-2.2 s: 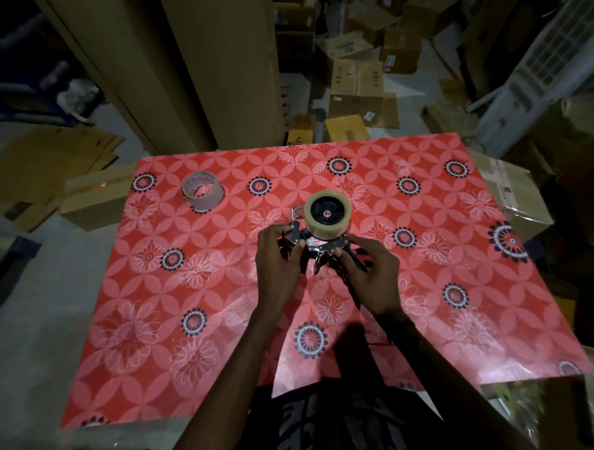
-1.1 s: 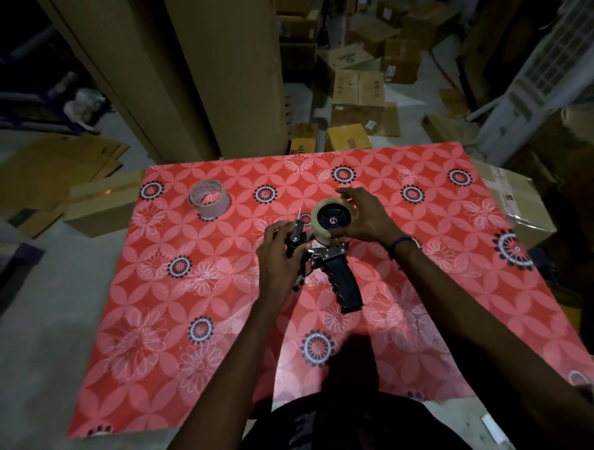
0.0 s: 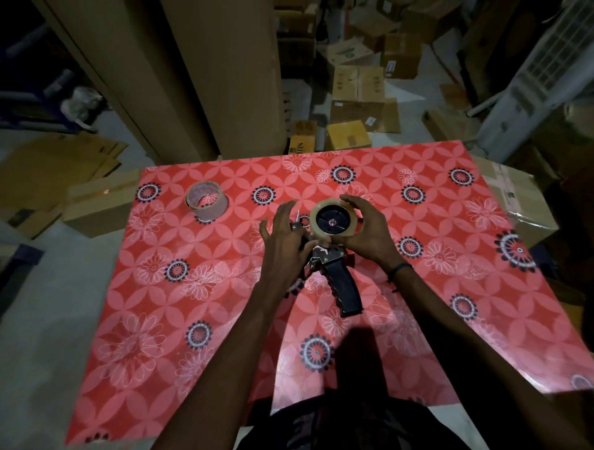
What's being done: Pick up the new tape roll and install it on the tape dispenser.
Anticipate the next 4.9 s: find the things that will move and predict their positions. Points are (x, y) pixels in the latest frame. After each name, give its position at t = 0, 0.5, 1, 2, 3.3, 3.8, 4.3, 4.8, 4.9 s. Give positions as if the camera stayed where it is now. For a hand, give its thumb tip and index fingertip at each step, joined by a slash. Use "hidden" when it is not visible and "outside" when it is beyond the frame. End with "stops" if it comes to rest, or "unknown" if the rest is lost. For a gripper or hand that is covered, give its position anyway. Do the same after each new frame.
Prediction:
clear yellowish tape roll: (333, 221) (333, 222) (333, 222) (329, 222) (317, 223) stops
left hand: (316, 242)/(308, 240) (313, 241)/(311, 244) (313, 241)/(310, 246) (301, 264)/(301, 264) (284, 272)/(283, 273) (277, 273)/(275, 277) (283, 266)/(278, 269) (283, 258)/(280, 262) (281, 258)/(278, 261)
right hand: (328, 241)/(343, 200) (325, 257)/(338, 237) (319, 266)/(332, 252) (321, 264)/(334, 253) (337, 260)/(340, 246) (338, 258)/(340, 244) (337, 258)/(340, 241) (331, 272)/(339, 238) (331, 275)/(338, 237)

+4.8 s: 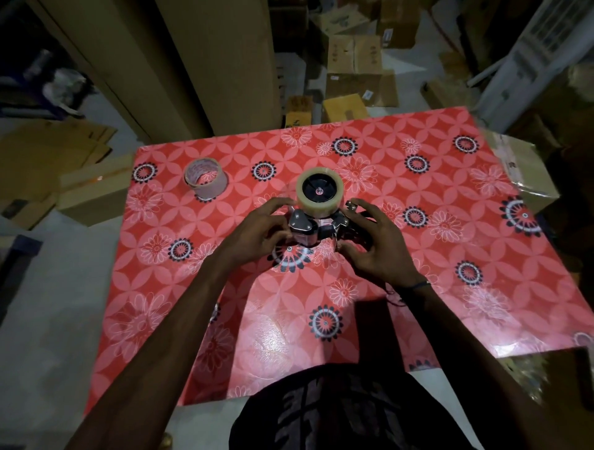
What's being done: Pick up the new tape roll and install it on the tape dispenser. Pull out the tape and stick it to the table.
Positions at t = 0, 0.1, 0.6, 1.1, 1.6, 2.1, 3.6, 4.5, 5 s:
black and metal tape dispenser: (328, 229) (327, 230) (326, 228) (326, 227) (325, 228) (323, 229) (329, 228) (365, 203) (374, 208)
clear yellowish tape roll: (320, 191) (320, 192) (320, 190) (320, 190) (317, 190) (313, 192) (310, 194) (329, 187) (371, 161)
left hand: (288, 232)/(285, 237) (286, 232)/(283, 236) (290, 232)/(280, 231) (290, 236)/(288, 226) (292, 234)/(284, 198) (294, 237)/(282, 203) (296, 222)/(280, 213) (286, 239)/(283, 228) (292, 241)/(285, 232)
right hand: (338, 243)/(343, 210) (337, 246)/(343, 209) (335, 245)/(342, 210) (334, 244)/(343, 210) (331, 244)/(344, 211) (328, 234)/(344, 209) (334, 219)/(352, 205) (371, 219)/(381, 189) (376, 218)/(397, 197)

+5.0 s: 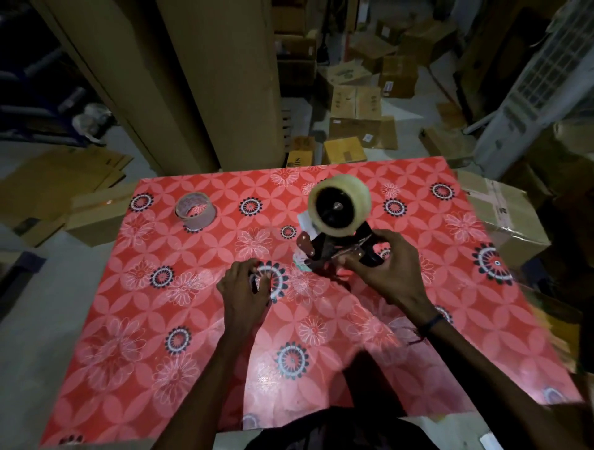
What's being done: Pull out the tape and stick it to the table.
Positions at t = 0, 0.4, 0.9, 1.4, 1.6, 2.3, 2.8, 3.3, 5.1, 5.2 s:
black and metal tape dispenser: (342, 249) (380, 250) (397, 257) (385, 266) (380, 269) (367, 277) (361, 276) (356, 282) hidden (377, 407)
clear yellowish tape roll: (339, 205) (384, 203) (403, 212) (391, 221) (389, 225) (380, 232) (372, 230) (362, 236) hidden (377, 364)
left hand: (265, 275)/(261, 266) (276, 263)/(274, 259) (349, 269)/(327, 245) (329, 263)/(324, 247) (327, 270)/(323, 251) (303, 282)/(309, 276) (296, 273)/(304, 282) (300, 286)/(298, 284) unknown
right hand: (342, 258)/(364, 239) (378, 254)/(384, 256) (398, 256)/(401, 279) (386, 265)/(385, 288) (379, 267)/(381, 291) (366, 277)/(365, 298) (363, 285)/(369, 284) (360, 294)/(374, 279) unknown

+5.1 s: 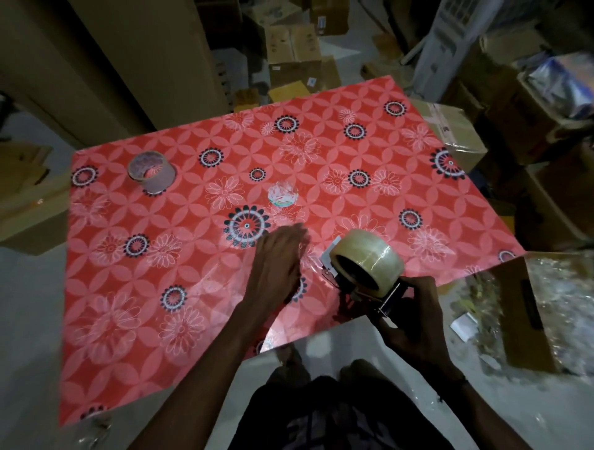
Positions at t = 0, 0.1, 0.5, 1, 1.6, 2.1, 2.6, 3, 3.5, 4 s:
black and metal tape dispenser: hidden (373, 298) (374, 297) (372, 300) (391, 318) (416, 342) (449, 379) (444, 356) (478, 365) (455, 278)
clear yellowish tape roll: hidden (366, 264) (362, 260) (360, 259) (378, 275) (401, 297) (437, 334) (453, 310) (476, 316) (417, 247)

